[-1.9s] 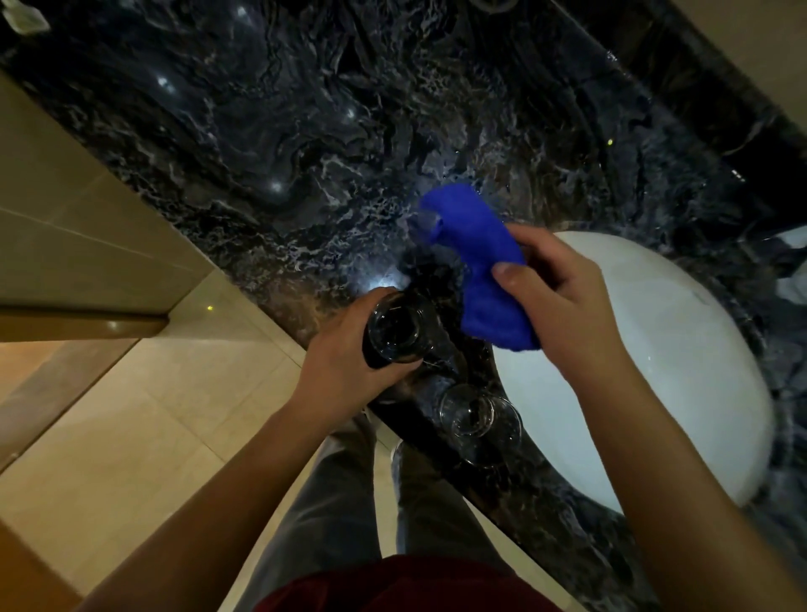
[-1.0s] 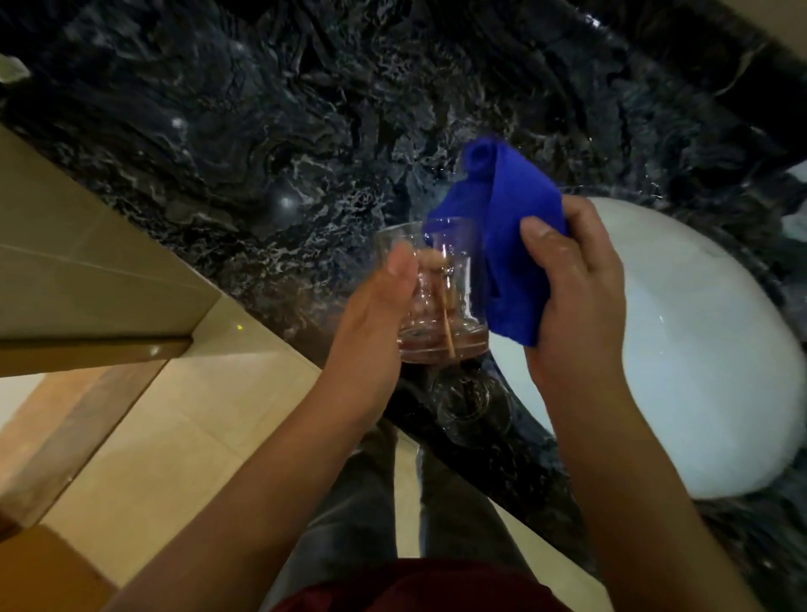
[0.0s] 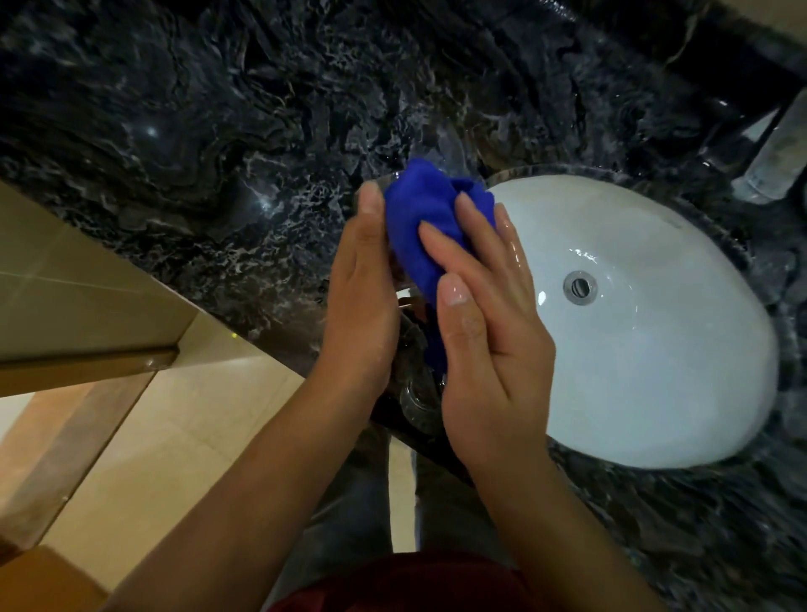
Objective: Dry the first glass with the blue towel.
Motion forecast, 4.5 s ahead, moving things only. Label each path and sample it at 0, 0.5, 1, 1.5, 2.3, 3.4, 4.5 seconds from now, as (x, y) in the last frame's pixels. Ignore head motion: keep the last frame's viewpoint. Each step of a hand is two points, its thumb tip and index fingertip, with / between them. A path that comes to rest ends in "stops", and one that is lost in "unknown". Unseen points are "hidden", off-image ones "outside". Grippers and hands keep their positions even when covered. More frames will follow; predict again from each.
clear drinking glass: (403, 246) (439, 271) (412, 212) (440, 154) (565, 137) (636, 260) (675, 273)
blue towel: (431, 233) (474, 213) (443, 191) (498, 93) (656, 146) (767, 264) (711, 428)
left hand: (384, 182)/(426, 209) (425, 207)/(429, 213) (385, 130)/(415, 162) (394, 11)/(429, 94) outside/(626, 62) (666, 32)/(705, 87) (647, 94)/(616, 130)
right hand: (452, 278)/(436, 222) (505, 189)/(473, 142) (451, 243)/(443, 174) (517, 142)/(499, 45) (655, 278)/(672, 75) outside outside/(758, 197)

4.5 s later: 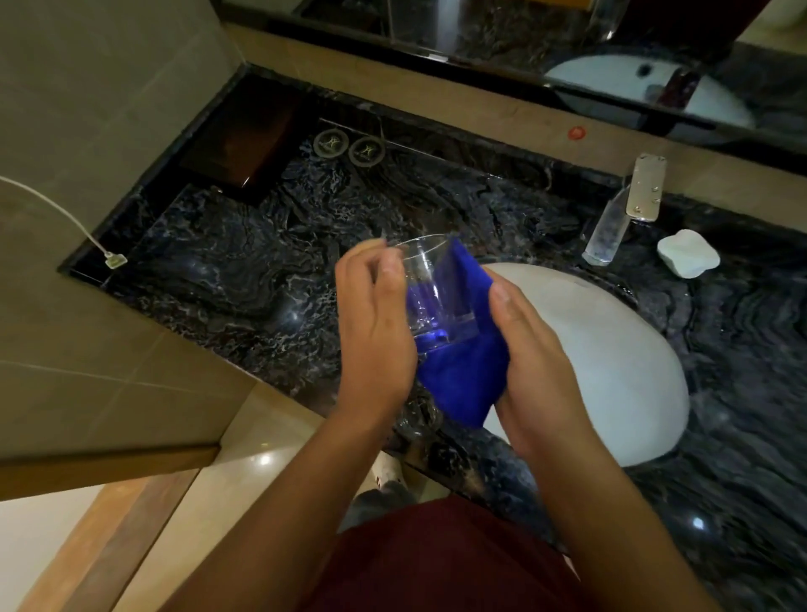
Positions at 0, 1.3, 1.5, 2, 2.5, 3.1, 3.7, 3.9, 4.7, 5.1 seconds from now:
clear drinking glass: (431, 293) (452, 290) (446, 288) (458, 291) (461, 293) (474, 302) (442, 290) (436, 287) (465, 300) (470, 308)
blue towel: (463, 343) (456, 326) (472, 332) (483, 331) (471, 318) (486, 308) (462, 333) (467, 338) (485, 309) (471, 300)
left hand: (392, 254)/(411, 256) (394, 269)/(438, 287) (405, 269)/(442, 286) (462, 312)/(472, 304) (445, 304)/(466, 305) (414, 282)/(453, 305) (411, 290)/(441, 290) (428, 305)/(448, 300) (426, 296)/(456, 307) (411, 299)/(447, 309)
right hand: (489, 288)/(460, 268) (518, 274)/(455, 270) (537, 280)/(474, 272) (532, 274)/(469, 271) (471, 290)/(481, 262) (474, 323)/(492, 255) (525, 279)/(457, 276) (525, 284)/(460, 277) (557, 273)/(496, 258) (541, 260)/(476, 262)

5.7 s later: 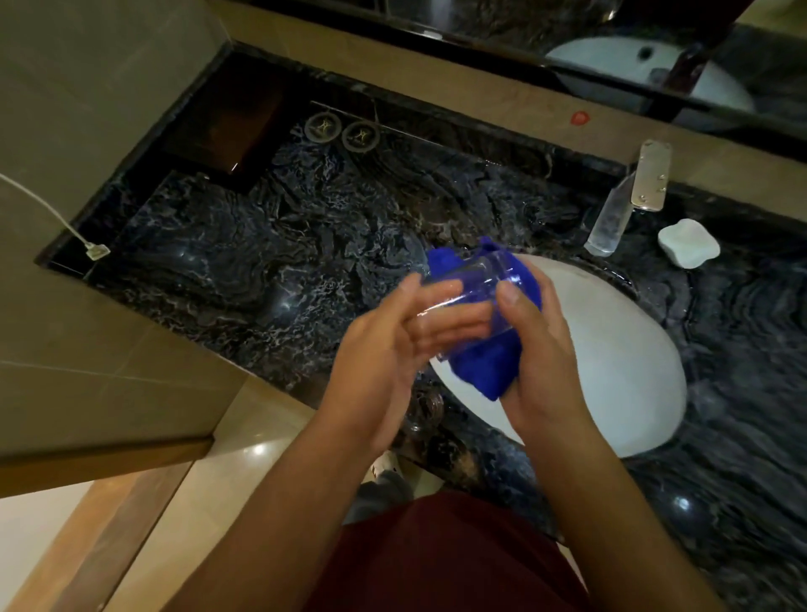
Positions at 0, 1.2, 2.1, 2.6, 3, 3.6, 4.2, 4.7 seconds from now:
clear drinking glass: (462, 303) (422, 301) (422, 332) (409, 324) (418, 327) (414, 324) (439, 316) (451, 336)
blue towel: (487, 322) (519, 312) (436, 289) (463, 319) (493, 282) (426, 329) (505, 382) (515, 399)
left hand: (420, 282)/(464, 291) (413, 313)/(430, 316) (385, 290)/(431, 301) (366, 293)/(415, 305) (363, 276)/(430, 315) (339, 277)/(426, 303) (440, 320)/(462, 327) (471, 350)/(440, 363)
right hand: (496, 288)/(492, 262) (556, 263)/(524, 252) (441, 309)/(420, 295) (469, 338)/(443, 335) (488, 291)/(492, 234) (425, 355)/(411, 330) (464, 285)/(446, 319) (451, 309)/(437, 348)

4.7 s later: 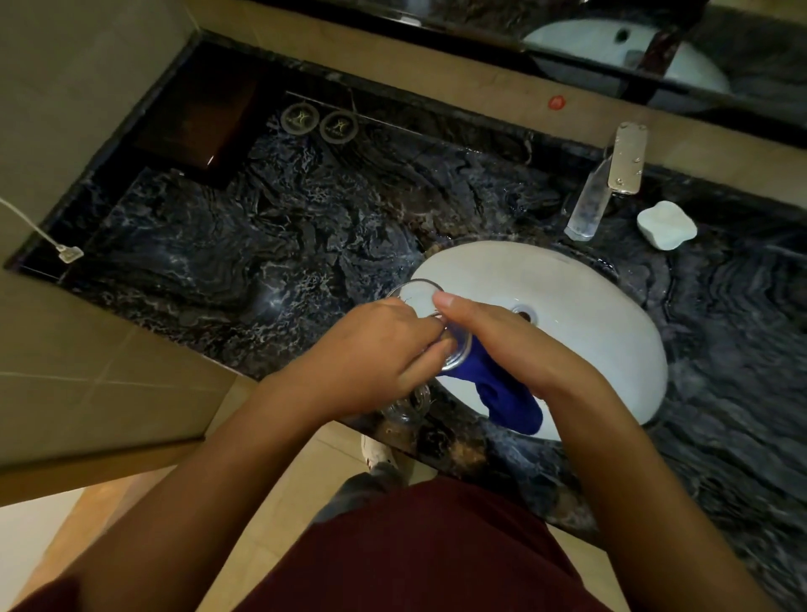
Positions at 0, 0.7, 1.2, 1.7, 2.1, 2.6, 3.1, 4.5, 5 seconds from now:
clear drinking glass: (431, 326) (424, 294) (383, 304) (409, 300) (422, 307) (406, 309) (388, 302) (403, 321) (401, 317)
blue towel: (497, 385) (461, 374) (493, 324) (476, 258) (477, 259) (430, 291) (397, 294) (404, 321) (414, 310)
left hand: (450, 339)/(422, 353) (440, 350)/(412, 255) (405, 329)/(379, 259) (444, 344)/(416, 253) (438, 337)/(432, 264) (412, 318)/(399, 272) (407, 336)/(389, 257) (392, 270)/(425, 309) (422, 323)/(401, 268)
right hand: (430, 298)/(419, 339) (450, 270)/(413, 288) (471, 275)/(476, 255) (475, 257)/(499, 227) (489, 259)/(490, 214) (456, 322)/(438, 272) (418, 306)/(406, 301) (442, 329)/(413, 312) (432, 315)/(431, 329)

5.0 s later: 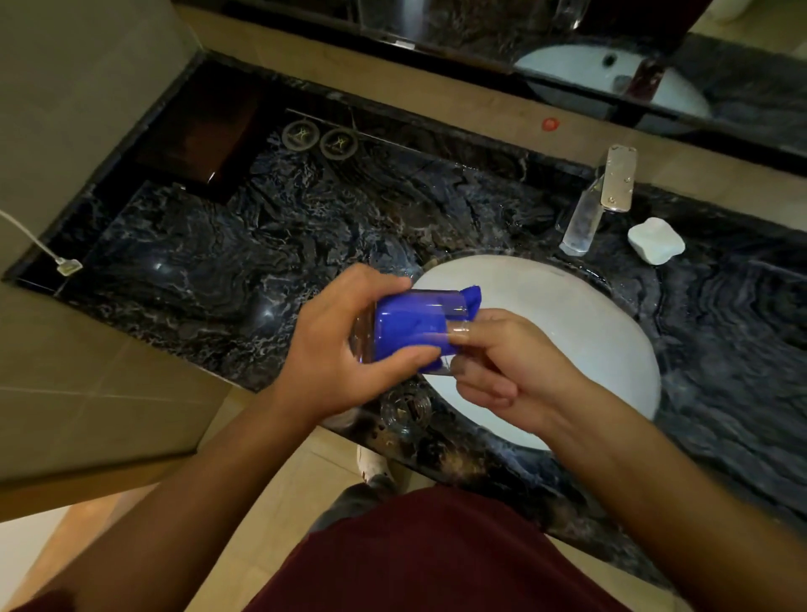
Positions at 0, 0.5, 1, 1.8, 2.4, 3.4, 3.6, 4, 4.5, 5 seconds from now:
clear drinking glass: (410, 332) (406, 314) (412, 323) (425, 321) (407, 334) (409, 326) (413, 336) (410, 322) (403, 292) (429, 317)
blue towel: (420, 324) (420, 313) (425, 322) (436, 320) (425, 333) (417, 325) (422, 333) (463, 320) (427, 292) (444, 313)
left hand: (431, 338)/(408, 285) (367, 258)/(407, 272) (389, 269)/(422, 280) (380, 275)/(427, 309) (375, 279)/(418, 309) (378, 270)/(412, 315) (384, 277)/(414, 313) (382, 266)/(419, 293) (365, 245)/(412, 275) (398, 268)/(422, 279)
right hand: (436, 329)/(437, 342) (439, 328)/(421, 326) (455, 342)/(440, 338) (452, 347)/(431, 335) (455, 340)/(437, 330) (438, 340)/(416, 324) (454, 328)/(436, 336) (488, 291)/(474, 307) (451, 317)/(430, 280) (467, 305)/(439, 297)

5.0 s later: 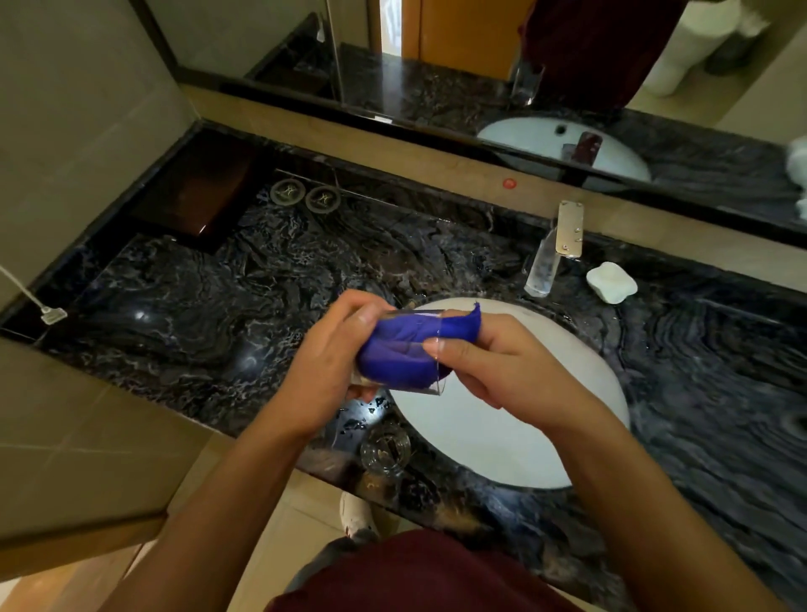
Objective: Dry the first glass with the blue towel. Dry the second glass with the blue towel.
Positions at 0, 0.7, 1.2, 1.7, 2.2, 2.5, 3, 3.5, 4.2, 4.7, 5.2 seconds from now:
clear drinking glass: (398, 351) (354, 338) (351, 394) (311, 407) (318, 413) (318, 415) (316, 419) hidden hidden hidden hidden
clear drinking glass: (386, 449) (386, 449) (386, 449) (386, 449) (385, 450) (385, 451) (384, 446) (360, 400) (359, 390) (360, 375) (364, 369)
blue towel: (412, 347) (453, 370) (423, 439) (459, 453) (447, 474) (447, 478) (448, 474) (444, 432) (409, 361) (393, 344) (400, 330)
left hand: (370, 307)/(392, 317) (328, 330)/(341, 315) (362, 426)/(353, 342) (336, 430)/(308, 375) (336, 441)/(311, 386) (334, 443)/(308, 386) (334, 450)/(310, 389) (383, 440)/(365, 358) (355, 346)/(385, 354) (349, 328)/(381, 345) (349, 328)/(379, 335)
right hand: (431, 339)/(408, 334) (468, 345)/(474, 346) (359, 407)/(353, 361) (396, 428)/(396, 401) (399, 435)/(391, 419) (400, 434)/(393, 420) (406, 431)/(397, 426) (397, 386)/(372, 381) (422, 292)/(430, 301) (391, 365)/(398, 315) (409, 325)/(404, 293)

